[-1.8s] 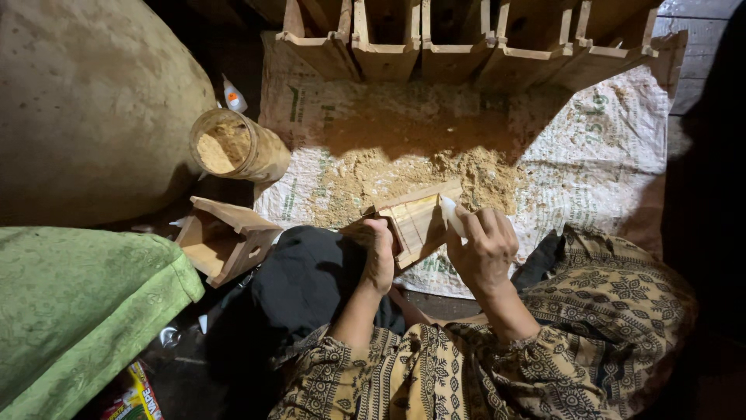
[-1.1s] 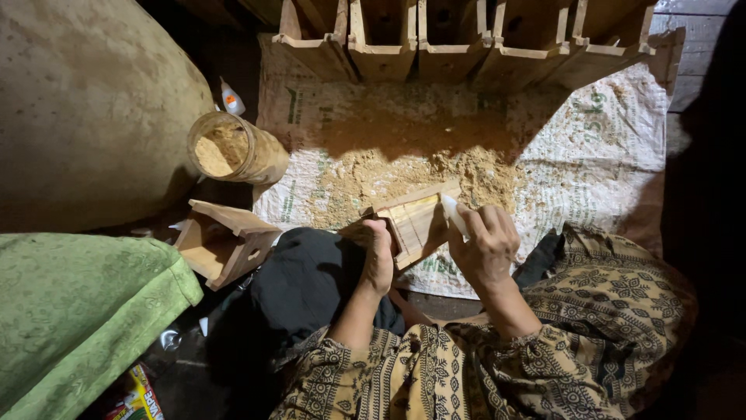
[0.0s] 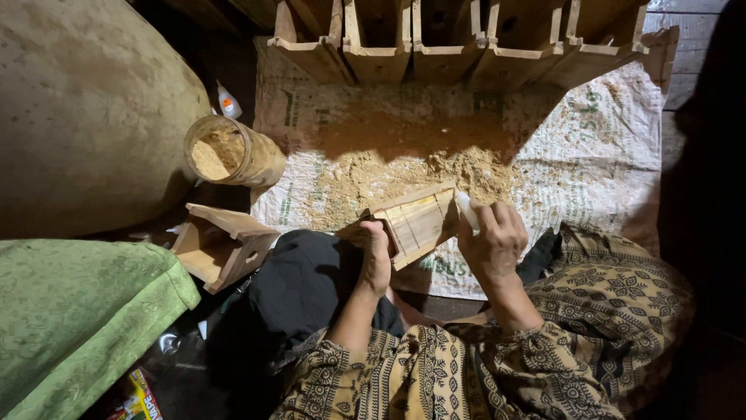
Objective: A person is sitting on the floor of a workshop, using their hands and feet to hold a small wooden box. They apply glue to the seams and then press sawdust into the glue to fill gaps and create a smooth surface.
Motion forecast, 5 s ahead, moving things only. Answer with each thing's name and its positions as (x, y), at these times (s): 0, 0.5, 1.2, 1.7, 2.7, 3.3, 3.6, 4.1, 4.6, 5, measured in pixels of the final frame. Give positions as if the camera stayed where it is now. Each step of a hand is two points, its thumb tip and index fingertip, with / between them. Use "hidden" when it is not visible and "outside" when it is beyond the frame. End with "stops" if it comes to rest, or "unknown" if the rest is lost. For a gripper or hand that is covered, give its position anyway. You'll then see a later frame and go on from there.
small wooden box: (415, 224) (415, 223) (416, 223) (417, 223) (412, 222) (412, 222) (420, 218) (353, 180) (327, 175) (329, 175)
small white glue bottle: (467, 210) (466, 220) (461, 220) (473, 217) (454, 220) (470, 217) (505, 204) (528, 199) (561, 196) (554, 191)
left hand: (374, 220)/(389, 203) (361, 221)/(378, 215) (367, 226)/(373, 214) (397, 221)/(397, 238) (390, 231)/(392, 229) (390, 231)/(391, 225) (414, 232)/(395, 235) (370, 210)/(351, 201) (348, 208)/(337, 182) (351, 199)/(339, 177)
right hand: (472, 213)/(473, 211) (470, 223)/(471, 217) (465, 224)/(466, 218) (474, 222)/(477, 217) (471, 225)/(468, 220) (468, 218)/(476, 217) (496, 210)/(512, 202) (515, 204)/(530, 198) (557, 199)/(569, 186) (552, 186)/(566, 179)

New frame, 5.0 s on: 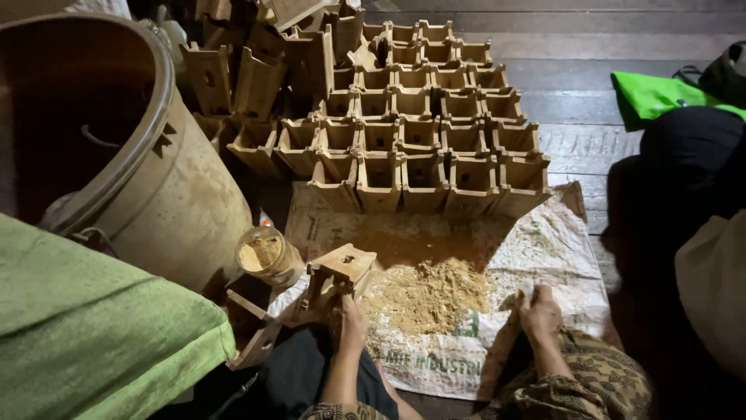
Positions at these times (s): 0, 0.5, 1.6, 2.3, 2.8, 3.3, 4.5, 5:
small wooden box: (338, 280) (339, 279) (338, 279) (344, 280) (348, 282) (342, 283) (382, 289) (390, 294)
left hand: (355, 301)/(345, 282) (358, 296)/(351, 282) (362, 293)/(357, 287) (369, 300)/(366, 306) (374, 296)/(375, 307) (366, 294)/(355, 276) (366, 286)/(365, 291) (369, 284)/(366, 297)
right hand: (523, 293)/(533, 288) (525, 297)/(532, 291) (523, 303)/(528, 306) (513, 208)/(509, 178) (429, 214)/(422, 192) (397, 203)/(363, 180) (426, 313)/(429, 283) (424, 314)/(425, 299)

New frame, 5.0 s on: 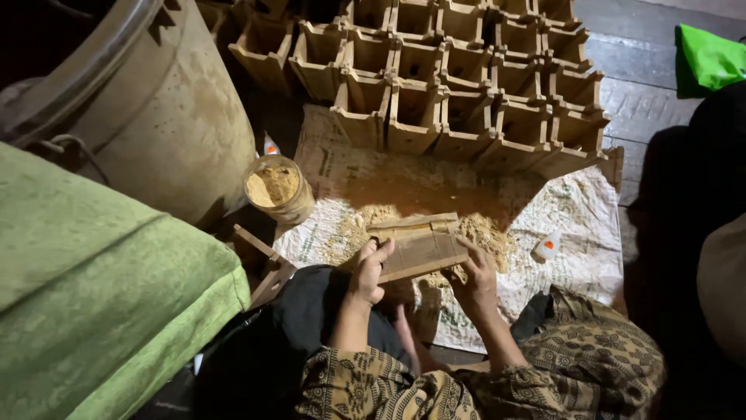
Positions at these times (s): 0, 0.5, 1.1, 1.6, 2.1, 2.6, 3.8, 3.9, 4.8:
small wooden box: (416, 246) (417, 248) (410, 249) (393, 236) (411, 257) (416, 263) (417, 266) stops
left hand: (400, 235)/(393, 248) (373, 222)/(389, 215) (401, 244)/(398, 251) (392, 237)/(376, 236) (402, 259)/(395, 259) (395, 266)/(392, 265) (395, 268)/(391, 267) (397, 271)/(392, 269) (392, 267)/(390, 265)
right hand: (445, 269)/(450, 255) (446, 275)/(457, 257) (473, 235)/(463, 239) (456, 235)/(458, 219) (474, 241)/(474, 237) (459, 254)/(463, 238) (453, 260)/(460, 238) (448, 263)/(460, 241) (480, 273)/(481, 262)

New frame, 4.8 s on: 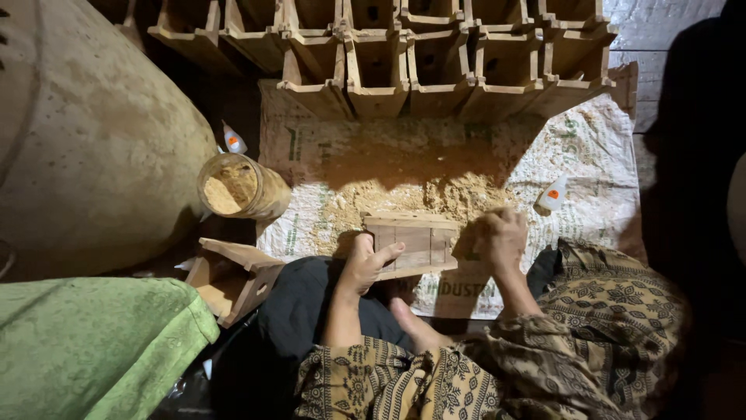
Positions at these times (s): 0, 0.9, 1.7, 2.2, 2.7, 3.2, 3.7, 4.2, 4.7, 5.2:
small wooden box: (410, 245) (411, 246) (413, 247) (411, 247) (414, 243) (414, 243) (417, 245) (410, 240) (409, 230) (416, 228)
left hand: (383, 247)/(381, 245) (393, 254)/(392, 250) (392, 252)/(389, 250) (389, 252)/(387, 248) (390, 249)/(385, 249) (397, 252)/(394, 250) (400, 255)/(398, 252) (391, 242)/(382, 246) (402, 247)/(388, 241) (410, 253)/(402, 246)
right hand: (482, 234)/(482, 222) (449, 226)/(450, 217) (443, 223)/(445, 216) (445, 216)/(444, 206) (482, 219)/(484, 222) (430, 229)/(435, 218) (430, 226)/(434, 212) (474, 201)/(474, 201) (473, 227)/(478, 224) (425, 218)/(425, 222)

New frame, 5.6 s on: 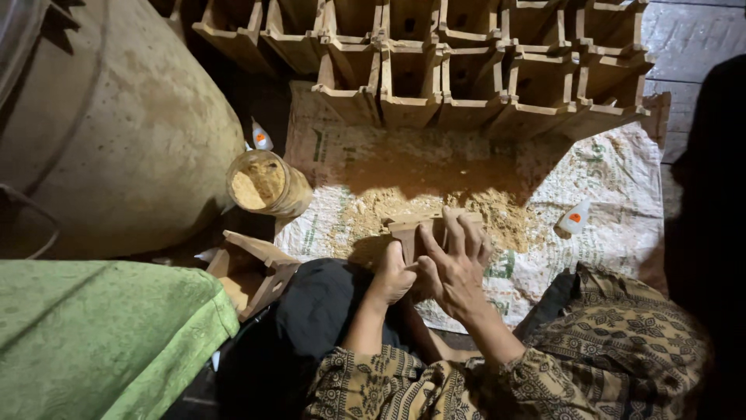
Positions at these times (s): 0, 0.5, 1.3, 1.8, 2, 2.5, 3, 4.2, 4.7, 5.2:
left hand: (421, 266)/(413, 258) (435, 258)/(413, 260) (430, 262)/(420, 250) (418, 254)/(402, 245) (419, 258)/(407, 244) (436, 269)/(430, 259) (435, 264)/(430, 247) (439, 273)/(433, 264) (438, 276)/(431, 264) (423, 269)/(414, 269)
right hand: (421, 256)/(422, 226) (412, 258)/(410, 231) (451, 246)/(449, 239) (490, 240)/(496, 231) (473, 237)/(477, 236) (441, 226)/(441, 235) (418, 258)/(409, 239) (423, 260)/(422, 225) (410, 266)/(400, 238) (430, 258)/(429, 228)

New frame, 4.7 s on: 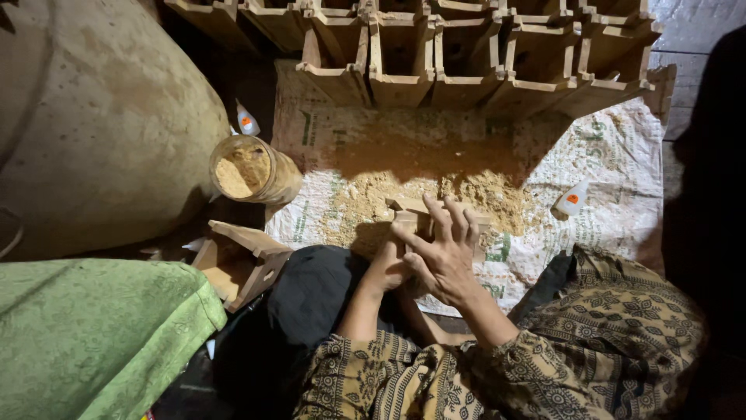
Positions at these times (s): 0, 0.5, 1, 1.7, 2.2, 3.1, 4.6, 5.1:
left hand: (433, 263)/(426, 251) (418, 256)/(408, 256) (410, 254)/(400, 256) (404, 258)/(399, 249) (411, 257)/(405, 250) (403, 264)/(400, 252) (430, 262)/(432, 249) (406, 265)/(400, 255)
right hand: (404, 255)/(394, 226) (425, 246)/(423, 215) (426, 245)/(421, 222) (466, 231)/(476, 208) (473, 212)/(479, 199) (418, 268)/(401, 242) (418, 251)/(407, 227) (405, 250)/(402, 218)

